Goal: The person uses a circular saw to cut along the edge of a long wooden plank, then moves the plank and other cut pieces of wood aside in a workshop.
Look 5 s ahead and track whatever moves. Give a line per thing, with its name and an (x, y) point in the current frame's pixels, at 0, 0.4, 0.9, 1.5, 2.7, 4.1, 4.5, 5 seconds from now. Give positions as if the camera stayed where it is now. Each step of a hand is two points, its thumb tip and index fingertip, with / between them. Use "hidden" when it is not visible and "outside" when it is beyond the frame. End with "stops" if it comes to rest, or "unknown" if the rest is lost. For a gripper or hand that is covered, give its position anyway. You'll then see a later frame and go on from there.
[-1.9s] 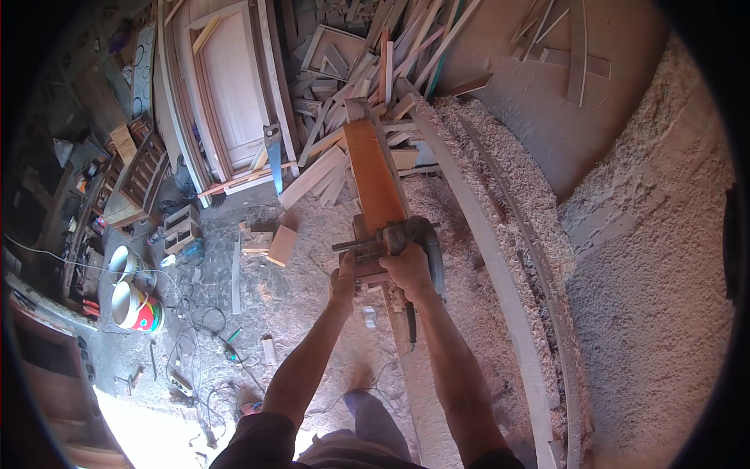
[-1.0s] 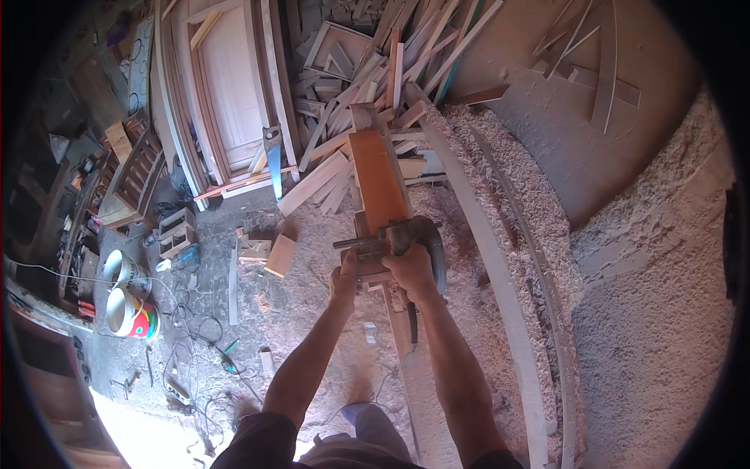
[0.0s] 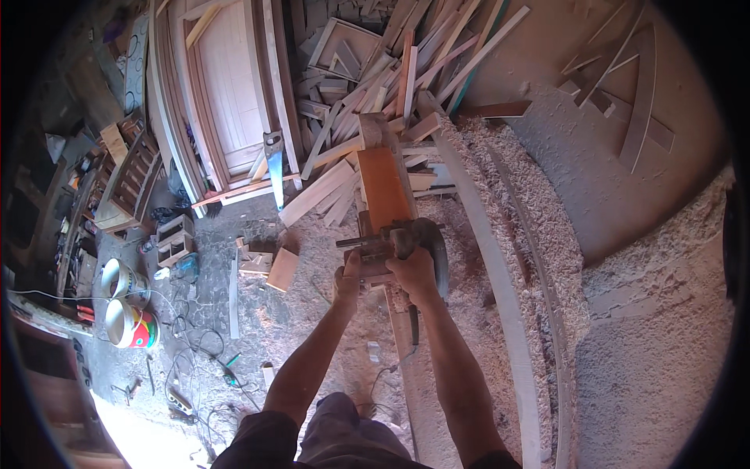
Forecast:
circular saw: (402, 249) (397, 231) (393, 212) (388, 191) (377, 158) (372, 138) (372, 136) (348, 150)
left hand: (354, 250)/(364, 267) (350, 235)/(361, 249) (347, 217)/(356, 230) (344, 196)/(354, 211) (342, 166)/(348, 183) (337, 144)/(346, 160) (337, 146)/(345, 159) (307, 183)/(313, 183)
right hand: (392, 262)/(396, 254) (386, 243)/(393, 236) (383, 223)/(388, 220) (377, 200)/(383, 198) (370, 169)/(377, 169) (365, 147)/(370, 145) (364, 146)/(371, 146) (343, 189)/(353, 178)

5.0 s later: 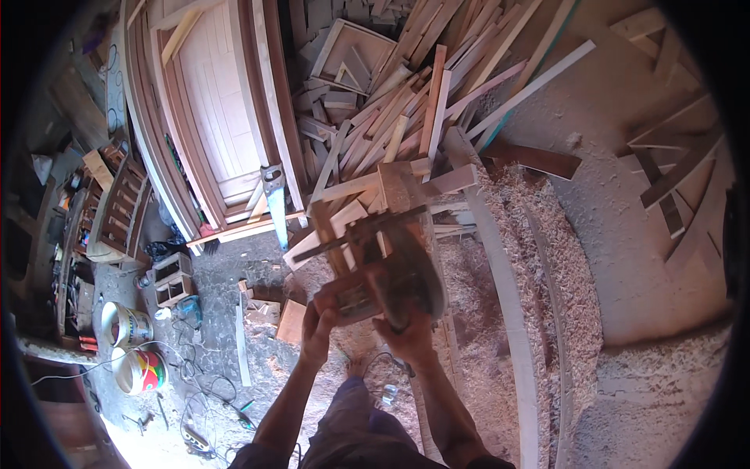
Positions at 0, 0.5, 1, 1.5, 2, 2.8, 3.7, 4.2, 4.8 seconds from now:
circular saw: (381, 270) (303, 402) (273, 404) (250, 369) (266, 363) stops
long wooden plank: (434, 369) (434, 369) (434, 369) (434, 369) hidden hidden (431, 435) (415, 429) (425, 446)
thin wooden offcut strip: hidden hidden hidden hidden hidden hidden (464, 458) (482, 454) outside
left hand: (330, 311)/(334, 297) (286, 433)/(297, 422) (316, 449)/(311, 444) (326, 456)/(316, 451) (322, 454)/(319, 452) (315, 455)/(313, 452) (444, 451)/(445, 422) (443, 455)/(448, 416) (472, 452)/(465, 419)
right hand: (376, 321)/(386, 303) (311, 429)/(310, 404) (285, 412)/(283, 403) (272, 389)/(266, 382) (286, 385)/(281, 380) (291, 401)/(290, 401) (466, 465)/(471, 459) (483, 463)/(478, 468) outside

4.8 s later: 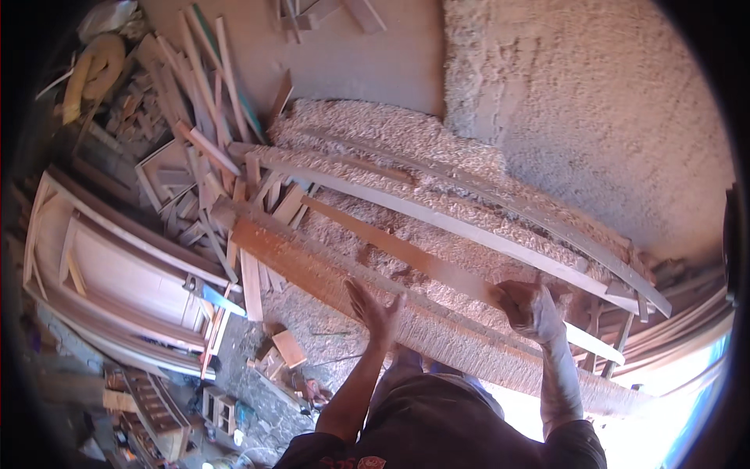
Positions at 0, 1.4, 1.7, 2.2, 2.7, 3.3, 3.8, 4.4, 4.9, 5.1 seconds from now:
long wooden plank: (416, 328) (587, 412) (587, 412) (587, 412) (562, 382) (586, 391) (586, 395) (579, 397) (522, 379) (490, 358)
thin wooden offcut strip: (466, 281) (615, 339) (633, 352) (648, 459) (613, 448) stops
left hand: (406, 294)/(353, 276) (217, 261)/(267, 217) (370, 243)/(396, 205) (583, 433)/(595, 395) (524, 406)/(530, 384) (556, 411)/(582, 381) (568, 410)/(599, 388) (561, 412)/(587, 388) (544, 394)/(572, 380) (544, 396)/(568, 378)
right hand: (498, 293)/(502, 296) (527, 334)/(543, 311) (601, 394)/(618, 378) (643, 467)/(658, 457) (494, 442)/(499, 438) (637, 388)/(645, 382) (636, 375)/(638, 372) (628, 442)/(641, 441) (597, 414)/(603, 392) (603, 417)/(607, 392)

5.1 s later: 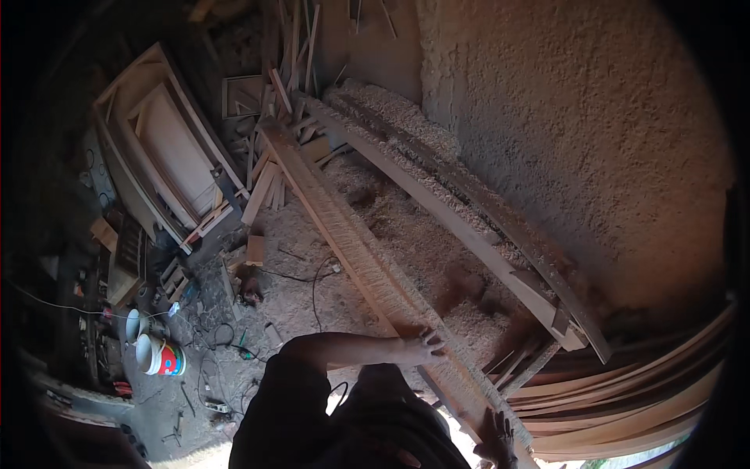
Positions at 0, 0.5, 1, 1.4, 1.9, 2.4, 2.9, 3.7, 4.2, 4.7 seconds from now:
long wooden plank: (375, 281) (379, 281) (433, 363) (445, 365) (455, 369) (440, 363) (469, 418) hidden (501, 468) (459, 404)
left hand: (414, 360)/(447, 357) (442, 350)/(468, 342) (415, 386)/(427, 374) (425, 385)/(422, 381) (412, 398)/(409, 399) (496, 441)/(493, 442) (491, 463)/(508, 450) outside outside/(498, 456) (483, 465)/(470, 451)
right hand: (478, 443)/(492, 412) (495, 426)/(502, 410) (481, 426)/(486, 414) (484, 428)/(503, 414) outside outside outside unknown

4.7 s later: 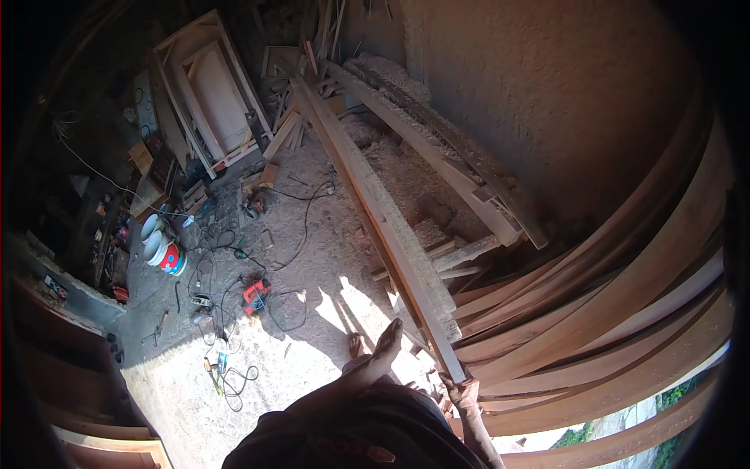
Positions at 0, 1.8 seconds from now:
long wooden plank: (381, 240) (345, 183)
left hand: (400, 323)/(395, 319) (358, 182)/(342, 178)
right hand: (440, 377)/(451, 364) (485, 191)/(497, 179)

